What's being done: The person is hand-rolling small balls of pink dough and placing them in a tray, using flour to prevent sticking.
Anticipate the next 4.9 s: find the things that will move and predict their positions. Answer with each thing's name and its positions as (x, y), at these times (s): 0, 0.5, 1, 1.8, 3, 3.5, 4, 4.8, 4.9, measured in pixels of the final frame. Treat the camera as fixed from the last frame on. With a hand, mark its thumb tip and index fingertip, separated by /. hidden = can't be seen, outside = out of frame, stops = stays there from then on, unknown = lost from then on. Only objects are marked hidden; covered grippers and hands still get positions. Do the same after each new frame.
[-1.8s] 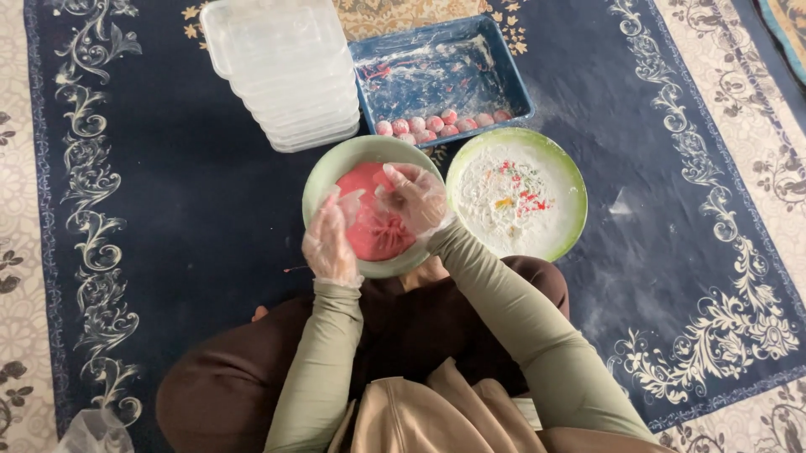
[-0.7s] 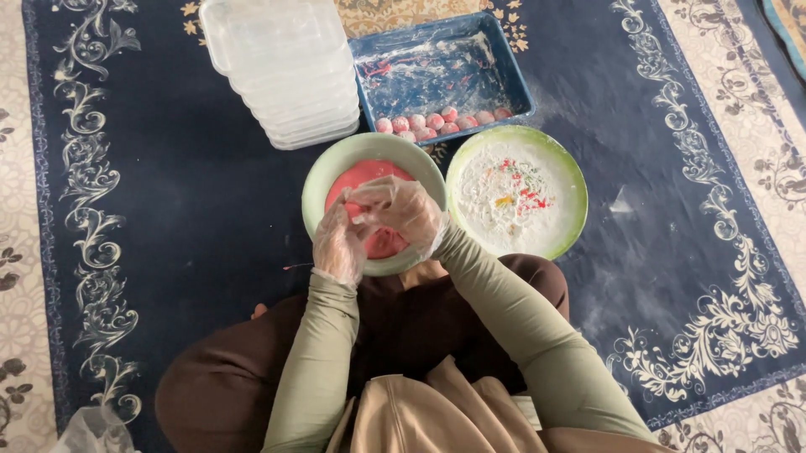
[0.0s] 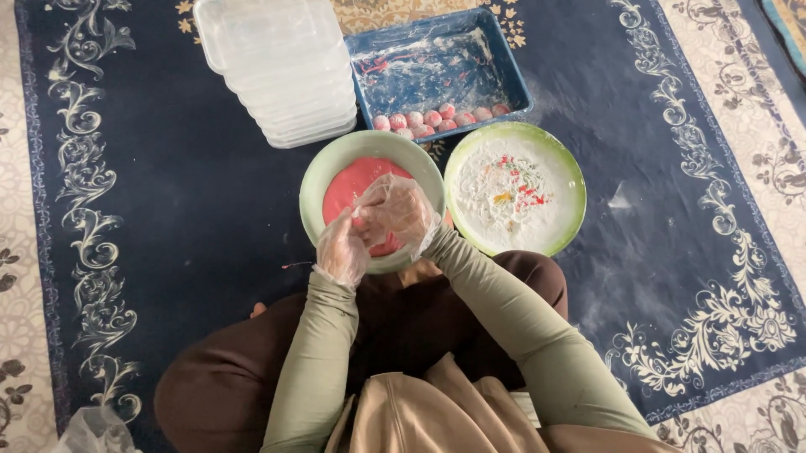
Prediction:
left hand: (352, 218)/(357, 213) (352, 202)/(360, 205) (370, 237)/(342, 202) (365, 209)/(374, 201) (373, 245)/(357, 181) (359, 245)/(351, 210) (325, 226)/(337, 185) (363, 225)/(358, 188) (376, 228)/(371, 199)
right hand: (357, 214)/(357, 207) (349, 217)/(351, 207) (348, 230)/(346, 210) (364, 197)/(365, 203) (348, 231)/(352, 186) (343, 246)/(338, 182) (424, 212)/(356, 186) (431, 203)/(358, 182) (412, 205)/(375, 173)

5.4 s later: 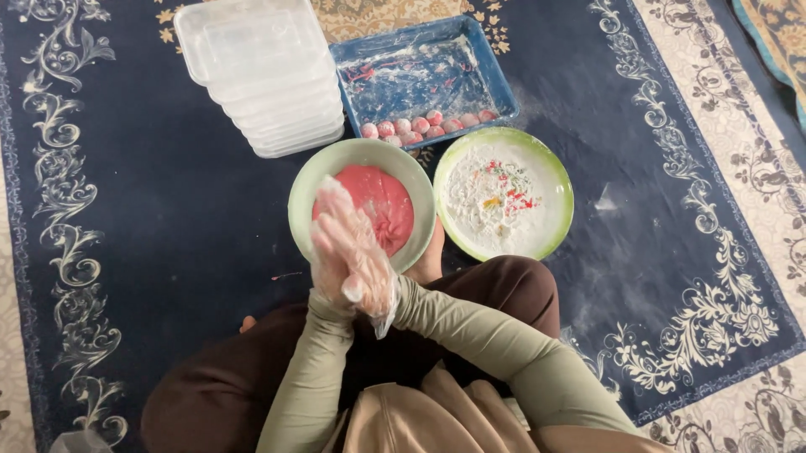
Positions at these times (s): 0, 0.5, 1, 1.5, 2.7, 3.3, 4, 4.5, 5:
small pink dough ball: hidden (360, 243) (361, 239) (361, 235) hidden hidden (469, 170) (465, 196) (465, 196)
left hand: (327, 250)/(337, 200) (313, 222)/(352, 186) (344, 253)/(331, 200) (292, 235)/(345, 182) (331, 235)/(337, 185) (376, 245)/(368, 195) (343, 215)/(325, 186) (346, 215)/(331, 190) (348, 216)/(338, 195)
right hand: (366, 251)/(348, 186) (370, 229)/(353, 167) (350, 286)/(330, 204) (414, 218)/(381, 151) (377, 233)/(363, 185) (363, 244)/(357, 211) (460, 169)/(461, 155) (475, 192)/(483, 187) (479, 198)/(480, 194)

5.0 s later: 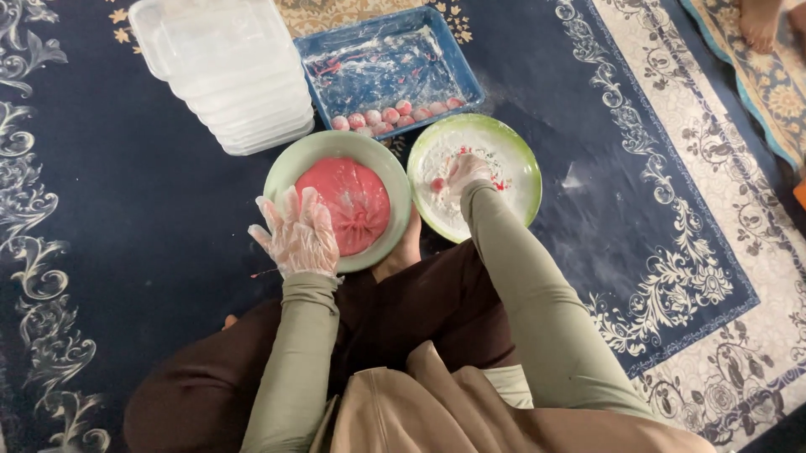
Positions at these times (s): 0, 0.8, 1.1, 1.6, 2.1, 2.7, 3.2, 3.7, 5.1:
small pink dough ball: (437, 184) (434, 173) (433, 169) (429, 173) hidden hidden (426, 94) (409, 107) (420, 99)
right hand: (451, 185)/(452, 181) (431, 187)/(437, 182) (447, 189)/(451, 172) (443, 175)/(448, 169) (417, 164)/(421, 152) (438, 136)/(441, 133) (418, 106)/(421, 94) (414, 104)/(419, 111) (340, 265)/(331, 251)

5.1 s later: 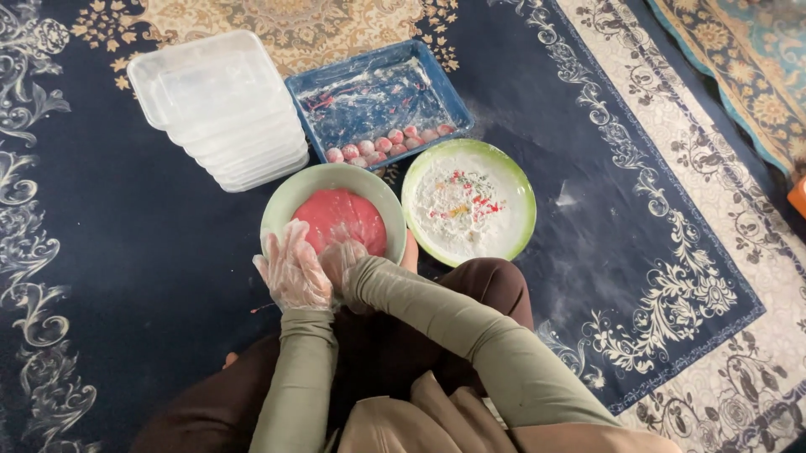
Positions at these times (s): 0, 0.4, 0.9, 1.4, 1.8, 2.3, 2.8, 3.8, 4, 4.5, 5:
small piece of pink dough: hidden hidden (374, 211) (344, 240) (312, 234) (331, 243) (310, 236) (337, 234) (344, 232) (314, 229) (324, 243)
left hand: (307, 244)/(304, 219) (314, 239)/(311, 220) (320, 234)/(309, 215) (360, 245)/(346, 223) (330, 232)/(310, 214) (356, 239)/(349, 234) (298, 227)/(302, 231) (345, 236)/(328, 216) (334, 235)/(313, 206) (310, 231)/(286, 218) (343, 240)/(314, 215)
right hand: (340, 291)/(332, 277) (340, 278)/(344, 274) (369, 223)/(368, 215) (341, 240)/(346, 226) (336, 253)/(340, 247) (346, 234)/(342, 228) (357, 248)/(358, 247) (345, 221)/(345, 222) (353, 205)/(356, 208) (330, 231)/(326, 223) (332, 233)/(332, 230)

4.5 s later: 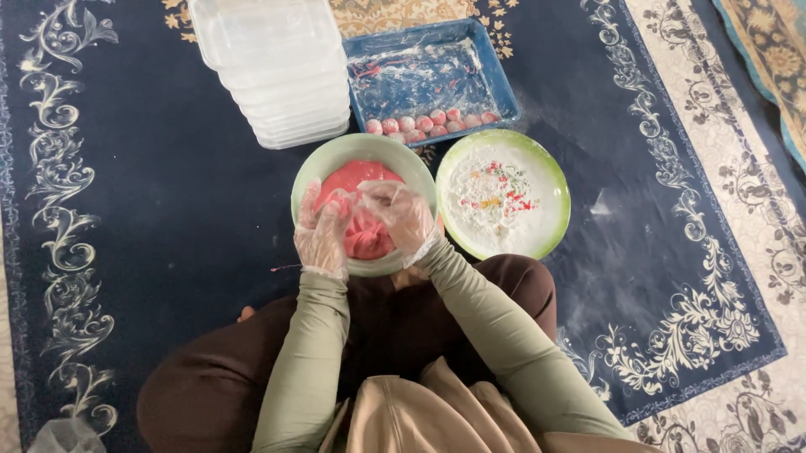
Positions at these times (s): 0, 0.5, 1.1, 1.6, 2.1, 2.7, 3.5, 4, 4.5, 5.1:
small piece of pink dough: (344, 200) (351, 215) (357, 199) (344, 212) (347, 215) (357, 207) (351, 206) (353, 201) stops
left hand: (340, 202)/(316, 185) (371, 215)/(345, 186) (332, 210)/(317, 186) (342, 209)/(326, 185) (357, 205)/(328, 177) (353, 206)/(322, 178) (339, 197)/(286, 172) (353, 208)/(311, 177) (343, 205)/(314, 177) (328, 206)/(301, 181)
right hand: (360, 203)/(356, 195) (360, 207)/(360, 204) (388, 178)/(389, 182) (362, 196)/(348, 209) (351, 237)/(347, 213) (372, 196)/(375, 193) (363, 197)/(368, 189) (363, 191)/(363, 190) (357, 211)/(361, 188) (390, 183)/(390, 176)

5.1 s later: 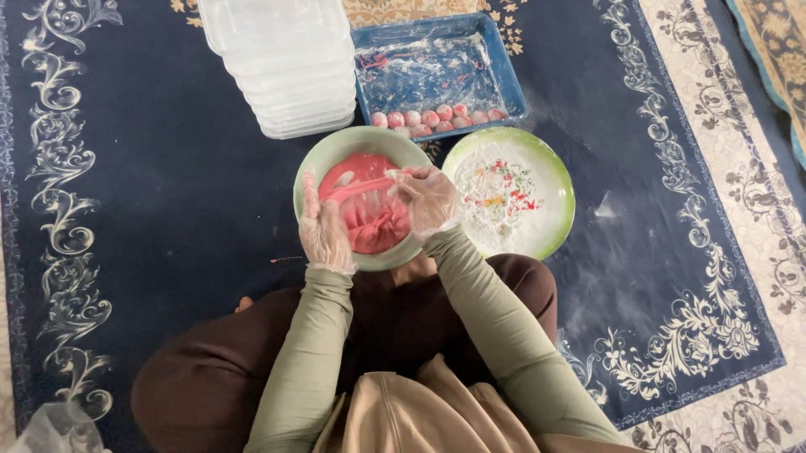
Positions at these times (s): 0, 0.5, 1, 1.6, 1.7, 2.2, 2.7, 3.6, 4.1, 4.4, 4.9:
left hand: (335, 198)/(308, 172) (352, 195)/(320, 167) (344, 191)/(330, 167) (369, 202)/(331, 166) (356, 202)/(324, 168) (376, 206)/(349, 168) (374, 197)/(374, 197) (367, 210)/(360, 193) (362, 200)/(359, 200) (341, 186)/(344, 189) (366, 195)/(353, 181)
right hand: (398, 177)/(398, 169) (378, 199)/(369, 178) (363, 196)/(368, 187) (364, 205)/(353, 197) (370, 217)/(356, 197) (359, 210)/(358, 197) (372, 195)/(375, 191) (375, 209)/(359, 193) (368, 201)/(372, 190) (401, 192)/(391, 179) (370, 211)/(359, 198)

